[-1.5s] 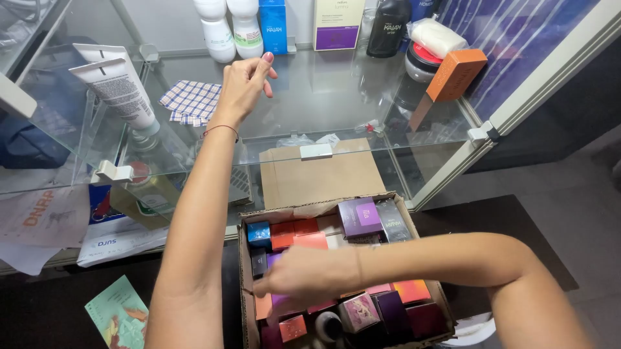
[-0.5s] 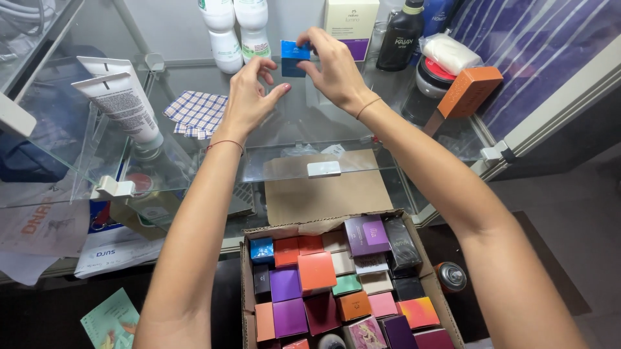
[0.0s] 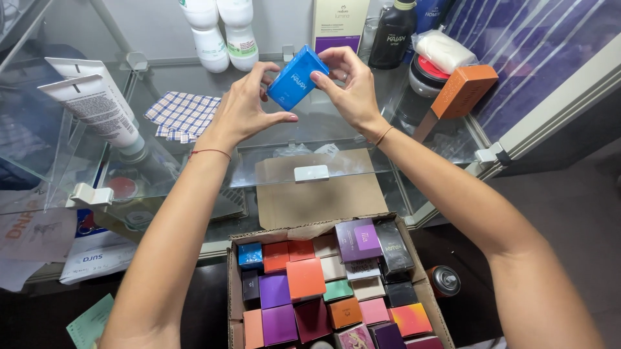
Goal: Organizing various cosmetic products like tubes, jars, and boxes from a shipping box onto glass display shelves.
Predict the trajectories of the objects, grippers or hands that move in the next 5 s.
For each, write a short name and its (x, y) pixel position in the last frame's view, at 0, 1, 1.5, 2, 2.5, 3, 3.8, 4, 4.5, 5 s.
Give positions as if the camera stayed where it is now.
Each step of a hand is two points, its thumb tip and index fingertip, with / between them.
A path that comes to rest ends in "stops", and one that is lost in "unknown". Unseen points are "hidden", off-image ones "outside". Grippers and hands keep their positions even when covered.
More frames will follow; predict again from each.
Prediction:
blue Kaiak perfume box: (297, 79) (293, 80) (291, 73) (291, 84) (290, 84) (315, 111) (281, 252) (272, 247) stops
white tube with teal cap: (97, 111) (97, 111) (97, 111) (97, 111) (97, 111) (97, 111) (97, 111) (97, 111) (97, 111) (106, 127)
left hand: (300, 122)/(278, 72) (296, 114)/(274, 80) (290, 98)/(280, 78) (272, 77)/(262, 113) (287, 87)/(274, 98) (261, 77)/(266, 102) (260, 70)/(264, 104) (262, 70)/(264, 105) (268, 71)/(265, 105) (270, 75)/(269, 110)
right hand: (309, 73)/(318, 59) (308, 79)/(314, 62) (307, 80)/(310, 51) (311, 84)/(311, 61) (311, 79)/(315, 58) (334, 115)/(336, 78) (291, 249)/(262, 237) (277, 251)/(256, 234) (173, 174)/(165, 170) (78, 112)/(91, 101)

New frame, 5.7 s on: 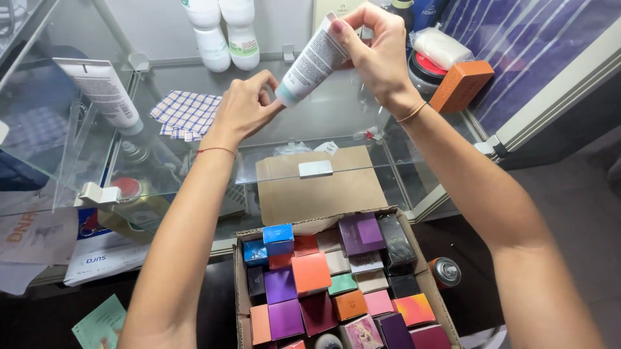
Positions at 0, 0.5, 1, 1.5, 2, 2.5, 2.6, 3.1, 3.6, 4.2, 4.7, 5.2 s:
white tube with teal cap: (312, 62) (307, 77) (304, 78) (300, 70) (299, 72) (303, 67) (303, 66) (302, 67) (330, 188) outside outside outside
left hand: (291, 98)/(273, 96) (301, 111)/(277, 91) (295, 107)/(272, 85) (288, 92)/(272, 78) (276, 75)/(277, 80) (288, 94)/(276, 80) (287, 92)/(275, 81) (286, 90)/(274, 78) (272, 74)/(270, 79) (269, 71)/(266, 81) (268, 70)/(267, 92) (274, 75)/(265, 98)
right hand: (332, 21)/(339, 34) (330, 48)/(332, 63) (328, 53)/(324, 53) (328, 53)/(322, 44) (323, 62)/(327, 58) (330, 53)/(332, 58) (331, 52)/(331, 58) (329, 54)/(324, 61) (369, 162)/(365, 154) outside outside (257, 262)/(289, 257)

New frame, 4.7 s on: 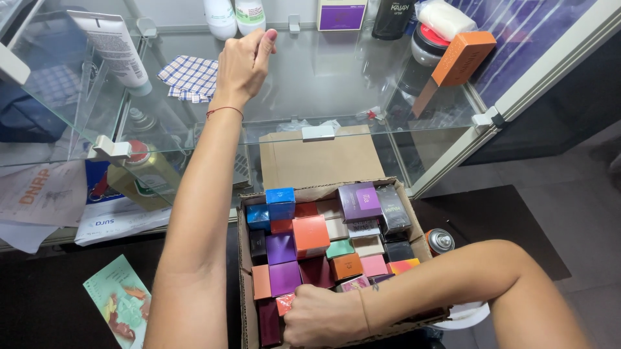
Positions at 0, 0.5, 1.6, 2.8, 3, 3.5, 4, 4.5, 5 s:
white tube with teal cap: (114, 50) (114, 50) (212, 8) (311, 31) (311, 28) (307, 22) (300, 25) (301, 32) (301, 33)
left hand: (271, 32)/(270, 58) (277, 40)/(268, 63) (286, 53)/(272, 68) (293, 73)/(274, 49) (293, 70)/(275, 48) (288, 56)/(273, 36) (269, 30)/(269, 40) (265, 29)/(257, 61) (263, 28)/(255, 74)
right hand: (309, 325)/(315, 332) (257, 210)/(287, 207) outside (339, 19)/(328, 15) (338, 17)/(331, 6) (337, 17)/outside (333, 21)/(331, 9) (329, 24)/(332, 24) (329, 27)/(332, 31)

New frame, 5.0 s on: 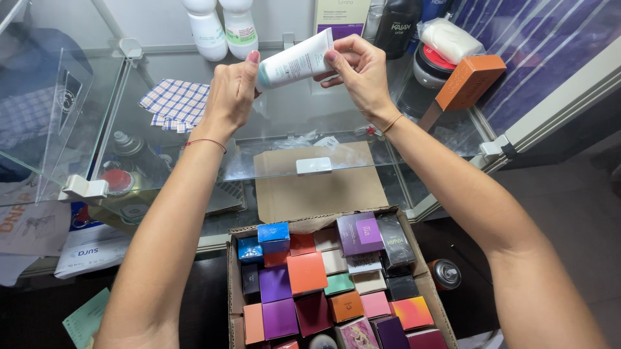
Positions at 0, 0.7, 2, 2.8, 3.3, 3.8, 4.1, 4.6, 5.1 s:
white tube with teal cap: (296, 60) (335, 206) outside stops
roll-on deodorant with pink label: hidden hidden hidden hidden hidden outside (323, 49) (310, 67) (301, 69)
left hand: (255, 54)/(247, 99) (248, 53)/(247, 100) (254, 52)/(253, 99) (264, 57)/(239, 88) (269, 61)/(246, 89) (288, 74)/(264, 70) (304, 109)/(270, 51) (303, 109)/(279, 64) (296, 98)/(279, 64)
right hand: (326, 52)/(330, 56) (377, 165)/(375, 162) outside (314, 127)/(318, 127) unknown

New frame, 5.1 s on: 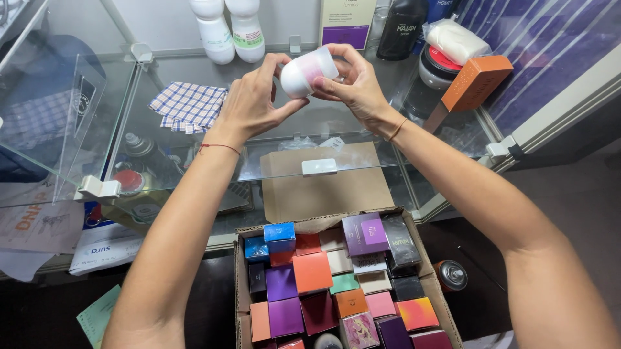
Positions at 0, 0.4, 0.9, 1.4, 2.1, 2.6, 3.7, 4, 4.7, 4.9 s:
roll-on deodorant with pink label: (309, 73) (305, 73) (308, 79) (306, 76) (308, 79) (303, 72) (358, 158) (348, 254) (330, 237) (328, 236)
left hand: (304, 101)/(286, 68) (302, 94)/(287, 83) (313, 110)/(289, 72) (306, 98)/(290, 74) (309, 107)/(289, 72) (305, 99)/(289, 71) (293, 82)/(277, 92) (289, 75)/(272, 104) (289, 73)/(270, 106) (292, 75)/(262, 104)
right hand: (314, 82)/(321, 54) (317, 83)/(316, 45) (317, 82)/(322, 60) (314, 84)/(316, 54) (315, 83)/(317, 61) (315, 88)/(312, 56) (354, 184)/(357, 125) (346, 278)/(339, 240) (330, 252)/(314, 219) (318, 219)/(302, 194)

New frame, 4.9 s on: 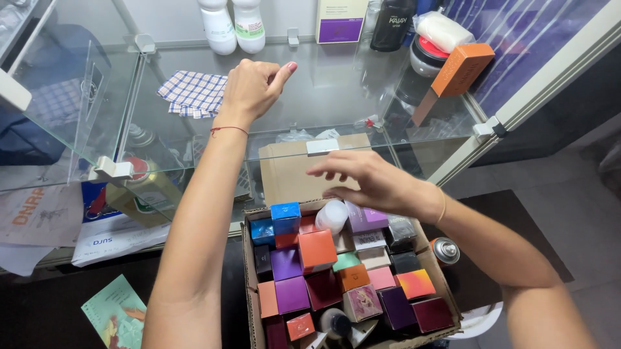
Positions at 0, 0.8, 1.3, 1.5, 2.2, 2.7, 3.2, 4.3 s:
roll-on deodorant with green label: (245, 2) (263, 10) (275, 15) (306, 31) (305, 54) stops
left hand: (292, 63)/(264, 91) (296, 72)/(270, 91) (300, 75)/(278, 65) (303, 83)/(272, 53) (301, 86)/(280, 52) (301, 85)/(280, 52) (301, 76)/(285, 59) (299, 74)/(283, 66)

